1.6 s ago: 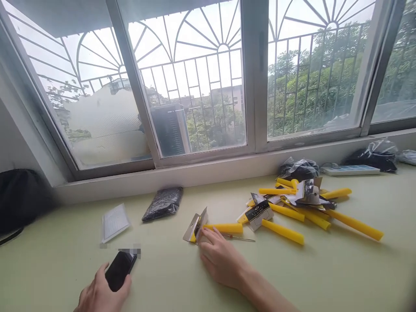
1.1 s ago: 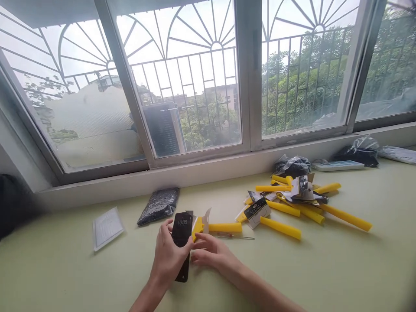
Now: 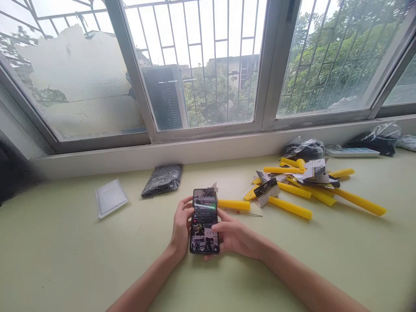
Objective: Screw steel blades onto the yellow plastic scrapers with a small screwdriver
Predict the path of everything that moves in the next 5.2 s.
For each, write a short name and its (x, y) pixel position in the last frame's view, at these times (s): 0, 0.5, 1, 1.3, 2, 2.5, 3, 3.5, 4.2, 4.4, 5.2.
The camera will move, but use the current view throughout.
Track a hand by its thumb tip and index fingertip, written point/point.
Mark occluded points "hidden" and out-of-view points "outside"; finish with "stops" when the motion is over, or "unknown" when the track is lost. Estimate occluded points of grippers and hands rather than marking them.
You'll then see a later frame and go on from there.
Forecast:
black smartphone: (205, 221) (203, 221) (203, 223) (202, 223) (201, 224) (202, 224) (177, 217) (129, 225) stops
yellow plastic scraper: (229, 205) (229, 205) (229, 205) (229, 205) (229, 205) (229, 205) (229, 205) (224, 204) (235, 199) (229, 200) (217, 201)
cardboard packaging sleeve: (214, 190) (214, 190) (214, 190) (214, 190) (214, 190) (214, 190) (214, 190) (214, 190) (210, 196) (213, 198) (207, 202)
left hand: (193, 206)/(196, 199) (216, 214)/(196, 198) (212, 214)/(196, 199) (212, 215)/(196, 199) (212, 215)/(196, 200) (212, 215)/(197, 200) (188, 211)/(174, 199) (169, 200)/(160, 188) (204, 191)/(197, 187) (205, 189)/(206, 190) (208, 197)/(202, 188)
right hand: (215, 231)/(203, 206) (219, 238)/(208, 224) (215, 238)/(206, 224) (214, 237)/(203, 220) (215, 236)/(206, 223) (215, 236)/(208, 225) (217, 231)/(206, 227) (235, 204)/(230, 204) (213, 204)/(210, 196) (214, 201)/(217, 201) (209, 208)/(208, 201)

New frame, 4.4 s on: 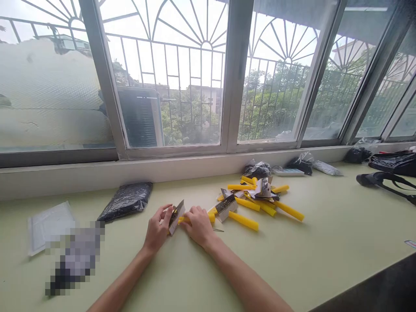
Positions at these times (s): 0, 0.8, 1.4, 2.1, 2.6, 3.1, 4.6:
yellow plastic scraper: (194, 218) (181, 221) (168, 213) (154, 212) (153, 213) (169, 216) (177, 219)
cardboard packaging sleeve: (176, 218) (171, 222) (185, 212) (190, 211) (207, 187) (211, 181) (211, 181)
small screwdriver: (218, 231) (218, 231) (218, 231) (218, 231) (218, 231) (218, 231) (196, 220)
yellow scraper with black card sleeve: (235, 215) (235, 215) (235, 215) (235, 215) (235, 215) (232, 210) (221, 214)
left hand: (171, 209)/(173, 209) (174, 216)/(170, 208) (166, 213)/(162, 210) (151, 213)/(147, 211) (150, 210)/(146, 210) (167, 215)/(163, 206) (176, 217)/(171, 212)
right hand: (181, 221)/(185, 220) (174, 229)/(174, 221) (196, 207)/(191, 201) (197, 211)/(194, 213) (197, 206)/(197, 193) (227, 207)/(232, 203) (194, 217)/(193, 220)

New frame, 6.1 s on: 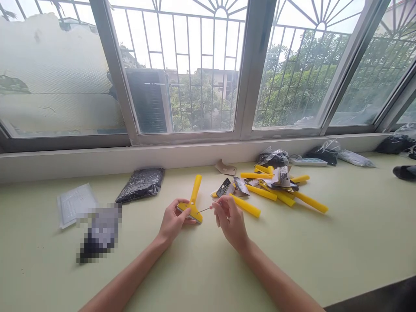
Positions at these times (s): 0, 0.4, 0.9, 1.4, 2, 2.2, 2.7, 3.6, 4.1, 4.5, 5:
yellow plastic scraper: (194, 198) (194, 197) (188, 192) (191, 191) (188, 190) (187, 189) (186, 189) (183, 189) stops
right hand: (215, 205)/(219, 207) (216, 205)/(219, 207) (215, 204)/(212, 208) (215, 209)/(213, 221) (213, 211)/(211, 221) (213, 206)/(211, 216) (211, 208)/(210, 213) (213, 205)/(215, 218) stops

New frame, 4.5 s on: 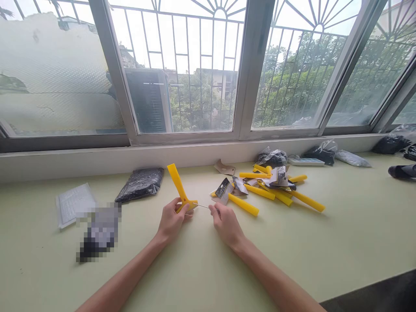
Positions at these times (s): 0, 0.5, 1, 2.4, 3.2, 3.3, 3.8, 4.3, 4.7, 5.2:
right hand: (211, 205)/(214, 217) (212, 204)/(215, 217) (211, 205)/(214, 218) (214, 205)/(213, 215) (208, 210)/(210, 214) (208, 208)/(212, 217) (207, 215)/(205, 214) (204, 203)/(204, 209) (212, 207)/(208, 211) (210, 208)/(208, 212)

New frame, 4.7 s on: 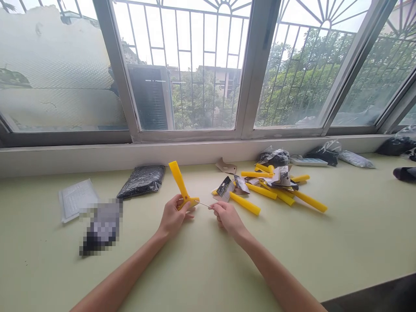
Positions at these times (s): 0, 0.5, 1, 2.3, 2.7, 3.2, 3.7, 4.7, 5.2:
yellow plastic scraper: (181, 185) (181, 185) (181, 186) (178, 186) (177, 186) (197, 198) (159, 193) (169, 193) (170, 193)
small screwdriver: (209, 205) (210, 206) (210, 207) (210, 207) (207, 210) (208, 193) (209, 203) (203, 211) (202, 211)
left hand: (195, 200)/(192, 198) (194, 200)/(191, 198) (194, 200)/(190, 197) (196, 202)/(191, 199) (194, 200)/(189, 198) (178, 201)/(183, 198) (178, 193)/(176, 194) (184, 196)/(187, 200) (184, 196)/(187, 200)
right hand: (214, 205)/(210, 209) (211, 206)/(210, 210) (210, 208)/(210, 211) (214, 208)/(210, 212) (205, 210)/(210, 217) (214, 202)/(217, 211) (212, 203)/(212, 209) (205, 209)/(201, 215) (205, 209)/(202, 215)

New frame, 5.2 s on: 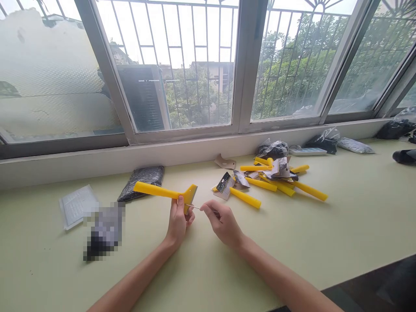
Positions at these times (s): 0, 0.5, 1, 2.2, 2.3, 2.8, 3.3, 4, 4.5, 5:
right hand: (204, 207)/(202, 213) (206, 207)/(211, 221) (205, 208)/(210, 223) (204, 208)/(203, 213) (207, 205)/(206, 215) (206, 206)/(208, 216) (204, 207)/(210, 218) (206, 208)/(211, 218) (205, 207)/(212, 220) (204, 209)/(208, 218)

